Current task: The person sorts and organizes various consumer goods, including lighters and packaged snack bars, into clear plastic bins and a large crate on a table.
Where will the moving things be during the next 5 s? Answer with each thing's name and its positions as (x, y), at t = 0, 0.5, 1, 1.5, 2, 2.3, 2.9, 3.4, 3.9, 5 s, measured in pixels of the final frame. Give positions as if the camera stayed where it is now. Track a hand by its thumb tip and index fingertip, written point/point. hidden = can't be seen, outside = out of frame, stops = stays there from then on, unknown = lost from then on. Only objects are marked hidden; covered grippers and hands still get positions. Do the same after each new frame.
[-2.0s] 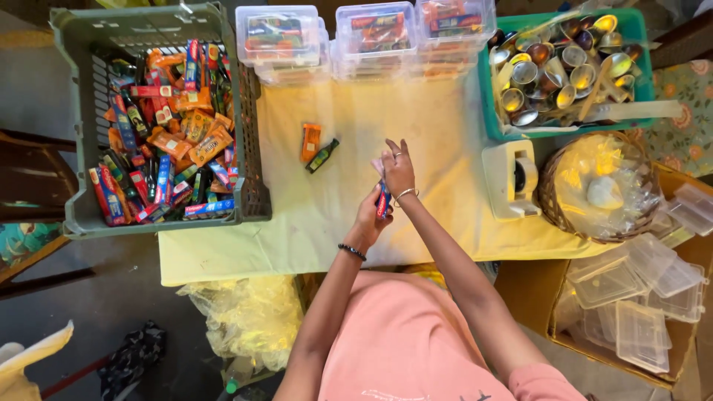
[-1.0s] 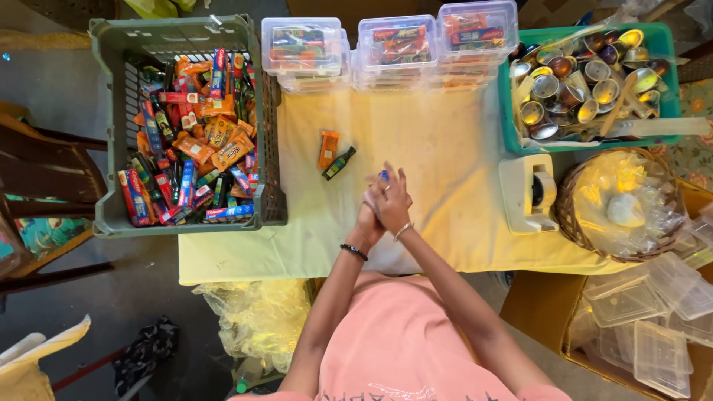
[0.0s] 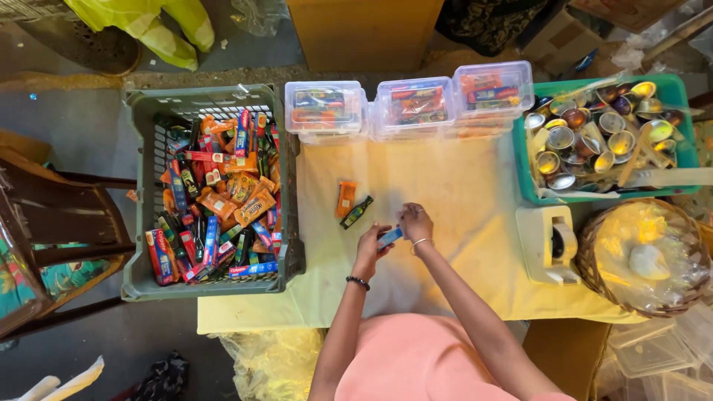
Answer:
red and blue toothpaste box: (390, 236) (377, 230) (385, 234) (363, 214) (372, 234) stops
small folded brown cloth: (405, 214) (387, 218) (400, 222) (442, 234) (457, 253) stops
small clear plastic bag: hidden hidden hidden hidden hidden hidden hidden hidden (593, 229) (541, 255)
white rounded weight: (648, 262) (648, 262) (648, 262) (648, 262) (648, 262) (626, 247) (646, 245) (650, 245) (674, 259) (630, 253)
left hand: (375, 222)/(391, 228) (365, 217)/(366, 220) (370, 224)/(367, 221) (348, 220)/(343, 219) (373, 280)/(368, 259) (384, 273)/(382, 258) (588, 262)/(590, 248) (594, 256)/(583, 251) (568, 227)/(561, 232) (516, 259)/(521, 241)
right hand: (407, 207)/(404, 206) (388, 219)/(383, 223) (390, 223)/(398, 227) (446, 226)/(442, 230) (530, 247)/(531, 242) (604, 255)/(621, 245) (608, 250)/(640, 232) (619, 258)/(640, 233) (645, 272)/(677, 258) (534, 242)/(529, 234)

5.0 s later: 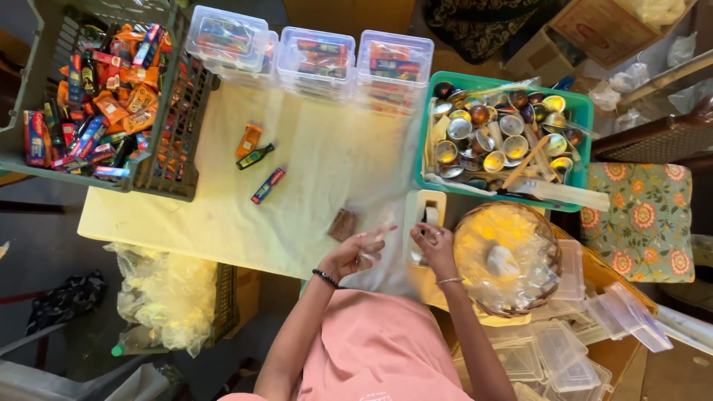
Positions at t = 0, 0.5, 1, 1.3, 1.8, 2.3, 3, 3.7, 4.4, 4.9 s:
red and blue toothpaste box: (267, 185) (267, 185) (258, 169) (266, 175) (327, 180) stops
orange packet: (248, 140) (248, 140) (258, 142) (271, 158) (369, 183) (321, 217) (289, 198) (298, 198) (273, 200) (265, 178)
small dark green bottle: (255, 157) (255, 157) (256, 159) (266, 167) (340, 186) stops
small clear plastic bag: (379, 232) (297, 209) (224, 210) (212, 165) (240, 151) (241, 153) (241, 153) (241, 153) (232, 162) (228, 170)
left hand: (379, 239)/(395, 225) (287, 214)/(289, 202) (237, 229)/(237, 213) (240, 202)/(232, 183) (270, 204)/(273, 168) (260, 194)/(266, 175) (270, 193)/(274, 176) (272, 197)/(275, 178) (265, 185)/(269, 188) (267, 191)/(269, 186)
right hand: (415, 232)/(419, 226) (321, 234)/(325, 216) (265, 178)/(261, 153) (274, 189)/(271, 164) (365, 180)/(388, 176) (328, 223)/(335, 219) (285, 217)/(311, 200) (306, 211)/(316, 189) (281, 200)/(289, 196) (286, 187)/(294, 188)

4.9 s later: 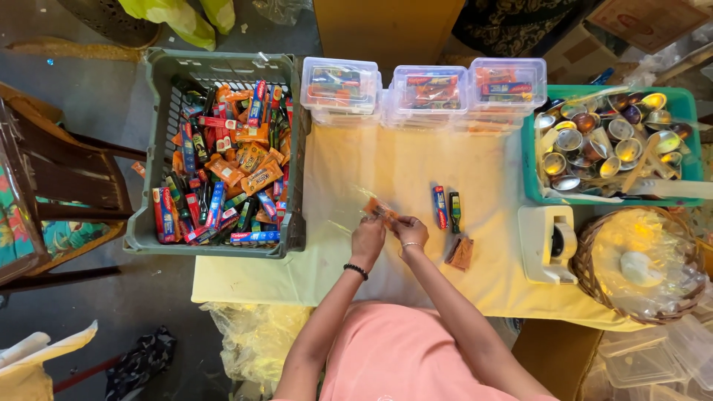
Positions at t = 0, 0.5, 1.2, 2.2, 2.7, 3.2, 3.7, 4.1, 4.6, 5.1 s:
red and blue toothpaste box: (440, 207) (440, 207) (440, 207) (440, 207) (440, 207) (440, 207) (443, 201) (412, 230) (376, 237) (377, 234)
orange packet: (381, 213) (362, 201) (359, 191) stops
small dark green bottle: (455, 211) (455, 211) (465, 201) (367, 222) (359, 210) (350, 201) stops
left hand: (383, 225)/(381, 220) (385, 224)/(382, 216) (374, 235)/(368, 208) (370, 239)/(360, 214) (366, 234)/(354, 215) (368, 234)/(357, 216) (362, 237)/(352, 215) stops
right hand: (391, 218)/(396, 217) (390, 215)/(385, 208) (463, 221)/(471, 213) (382, 236)/(380, 231) (377, 227)/(375, 222) (376, 225)/(377, 216) (427, 222)/(444, 206) (416, 242)/(421, 233) (390, 251)/(388, 241) (394, 239)/(391, 236)

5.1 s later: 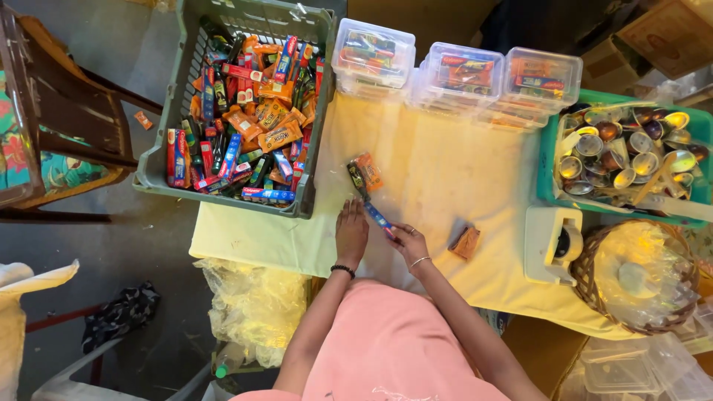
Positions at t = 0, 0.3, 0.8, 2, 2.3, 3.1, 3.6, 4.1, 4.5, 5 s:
red and blue toothpaste box: (380, 219) (391, 211) (386, 217) (355, 198) (352, 189) (348, 171) (349, 177) (346, 140) stops
orange packet: (369, 173) (369, 173) (369, 173) (369, 173) (372, 167) (373, 168) (376, 171) (370, 145) (371, 138) (371, 138)
small dark green bottle: (358, 179) (358, 179) (358, 179) (358, 179) (359, 175) (359, 169) (362, 174) (357, 141) stops
small clear plastic bag: (355, 185) (355, 185) (355, 185) (360, 185) (361, 180) (360, 173) (363, 178) (359, 149) (359, 144) (359, 144)
left hand: (364, 219)/(360, 201) (364, 220)/(359, 201) (363, 220)/(358, 201) (360, 216)/(352, 209) (358, 211)/(357, 206) (341, 199)/(339, 184) (341, 184)/(342, 177) (347, 160)/(341, 151) (357, 148)/(364, 139) (289, 121)/(281, 115)
right hand: (396, 227)/(393, 223) (405, 220)/(398, 223) (402, 220)/(402, 219) (368, 220)/(375, 204) (367, 213)/(389, 197) (390, 225)/(402, 205) (384, 181)/(386, 182) (380, 156)/(381, 157) (430, 215)/(438, 194) (455, 241)/(479, 228)

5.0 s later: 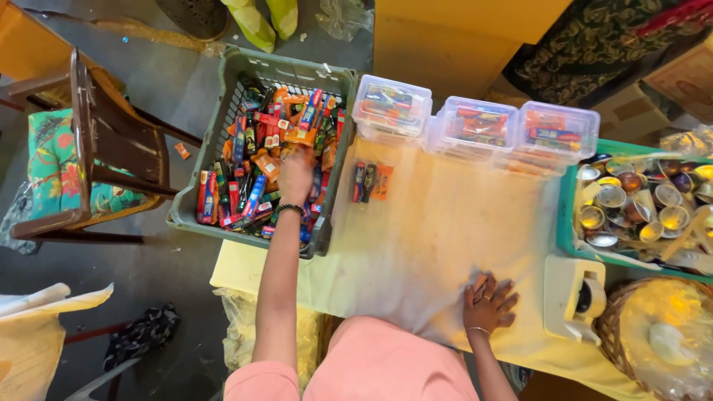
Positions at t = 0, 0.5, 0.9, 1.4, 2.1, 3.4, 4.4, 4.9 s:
orange packet: (305, 173) (310, 173) (315, 173) (417, 226) stops
red and blue toothpaste box: hidden hidden (317, 154) (449, 225) stops
small dark green bottle: hidden hidden hidden hidden (329, 125) (440, 232) (446, 233) (447, 238)
left hand: (309, 159)/(301, 153) (313, 160)/(308, 158) (306, 146)/(309, 138) (428, 195)/(425, 175) (327, 129)/(321, 117) (435, 249)/(447, 221) (416, 250)/(435, 240) (422, 254)/(434, 247)

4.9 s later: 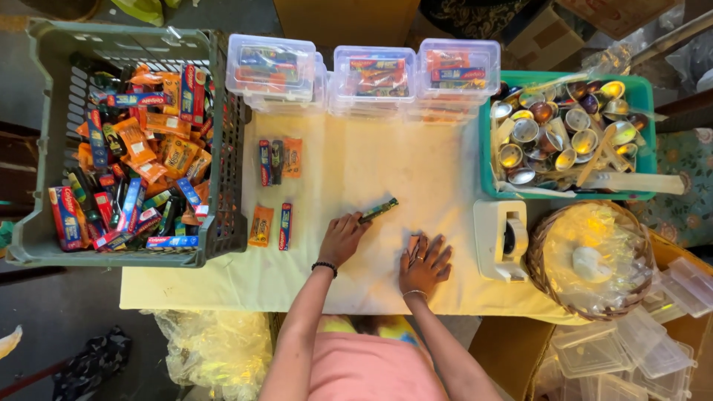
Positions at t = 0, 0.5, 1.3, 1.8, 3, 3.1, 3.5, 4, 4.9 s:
small folded brown cloth: (413, 247) (413, 247) (367, 226) (380, 205) (382, 202) (366, 216) (369, 216) (380, 215) (381, 218)
left hand: (356, 232)/(368, 222) (356, 230)/(369, 219) (358, 235)/(360, 232) (357, 235)/(370, 223) (355, 236)/(365, 222) (355, 235)/(362, 226) (354, 236)/(362, 225) (356, 231)/(362, 220) (354, 201)/(357, 187)
right hand: (406, 251)/(425, 235) (407, 251)/(426, 235) (377, 235)/(364, 228) (390, 217)/(380, 203) (376, 214)/(372, 197) (369, 227)/(364, 217) (375, 227)/(381, 228) (377, 222)/(381, 221) (376, 234)/(380, 235)

